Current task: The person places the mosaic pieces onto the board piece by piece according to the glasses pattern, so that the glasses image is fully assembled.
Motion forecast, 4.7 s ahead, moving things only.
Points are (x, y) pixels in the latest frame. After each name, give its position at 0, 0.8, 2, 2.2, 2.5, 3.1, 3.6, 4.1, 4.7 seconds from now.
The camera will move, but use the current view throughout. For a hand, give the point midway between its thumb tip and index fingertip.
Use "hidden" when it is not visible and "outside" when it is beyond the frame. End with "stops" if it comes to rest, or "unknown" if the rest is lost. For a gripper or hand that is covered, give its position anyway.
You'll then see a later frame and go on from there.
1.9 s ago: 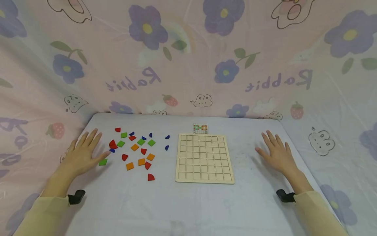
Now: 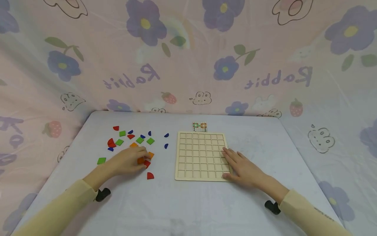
red quarter-circle piece: (147, 164) (147, 164) (171, 148) (179, 144) (190, 138) (210, 134) (221, 140) stops
left hand: (148, 165) (148, 167) (171, 150) (178, 146) (189, 140) (211, 135) (222, 141) (223, 142) (225, 144)

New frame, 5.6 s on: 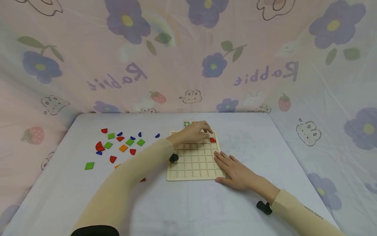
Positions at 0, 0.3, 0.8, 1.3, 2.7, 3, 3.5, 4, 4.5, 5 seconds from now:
orange square piece: hidden hidden (140, 157) (140, 157) (168, 149) (183, 145) (203, 142) (207, 141) stops
left hand: (212, 135) (200, 132) (158, 137) (141, 156) (169, 151) (185, 147) (205, 144) (209, 141) stops

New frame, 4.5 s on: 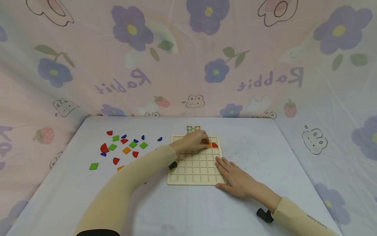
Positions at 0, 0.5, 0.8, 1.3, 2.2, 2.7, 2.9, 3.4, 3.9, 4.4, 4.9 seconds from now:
red quarter-circle piece: (135, 154) (135, 154) (135, 154) (135, 154) (135, 154) (135, 154) (136, 154) (137, 154) (140, 152) (157, 143) (185, 137)
left hand: (211, 146) (211, 146) (207, 141) (178, 132) (136, 149) (136, 156) (137, 156) (138, 156) (142, 155) (160, 145) (187, 139)

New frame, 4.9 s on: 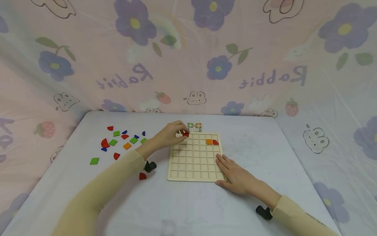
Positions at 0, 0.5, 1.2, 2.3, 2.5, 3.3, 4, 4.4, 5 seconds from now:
red quarter-circle piece: (186, 134) (201, 138) (204, 140) stops
left hand: (189, 136) (204, 140) (206, 143) (206, 143) (207, 143) (183, 129) (146, 150) (137, 164) (135, 163)

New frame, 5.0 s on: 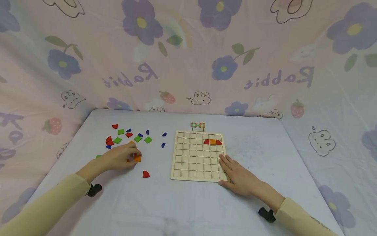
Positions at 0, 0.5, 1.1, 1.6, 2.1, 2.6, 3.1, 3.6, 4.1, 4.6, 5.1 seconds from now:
orange square piece: (137, 159) (153, 149) (183, 143) (200, 146) (206, 146) stops
left hand: (139, 162) (155, 152) (185, 145) (203, 147) (210, 147) (210, 149) (210, 149) (209, 148) (195, 141) (159, 145) (126, 152)

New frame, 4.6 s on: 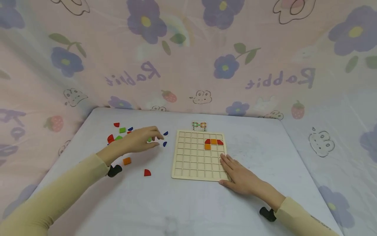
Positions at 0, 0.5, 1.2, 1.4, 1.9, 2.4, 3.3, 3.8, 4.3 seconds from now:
red quarter-circle piece: hidden hidden (122, 152) (122, 153) (124, 151) (136, 145) (185, 144) (203, 149) (208, 152)
left hand: (161, 144) (128, 151) (121, 155) (122, 155) (124, 155) (136, 148) (189, 146) (206, 152) (211, 155)

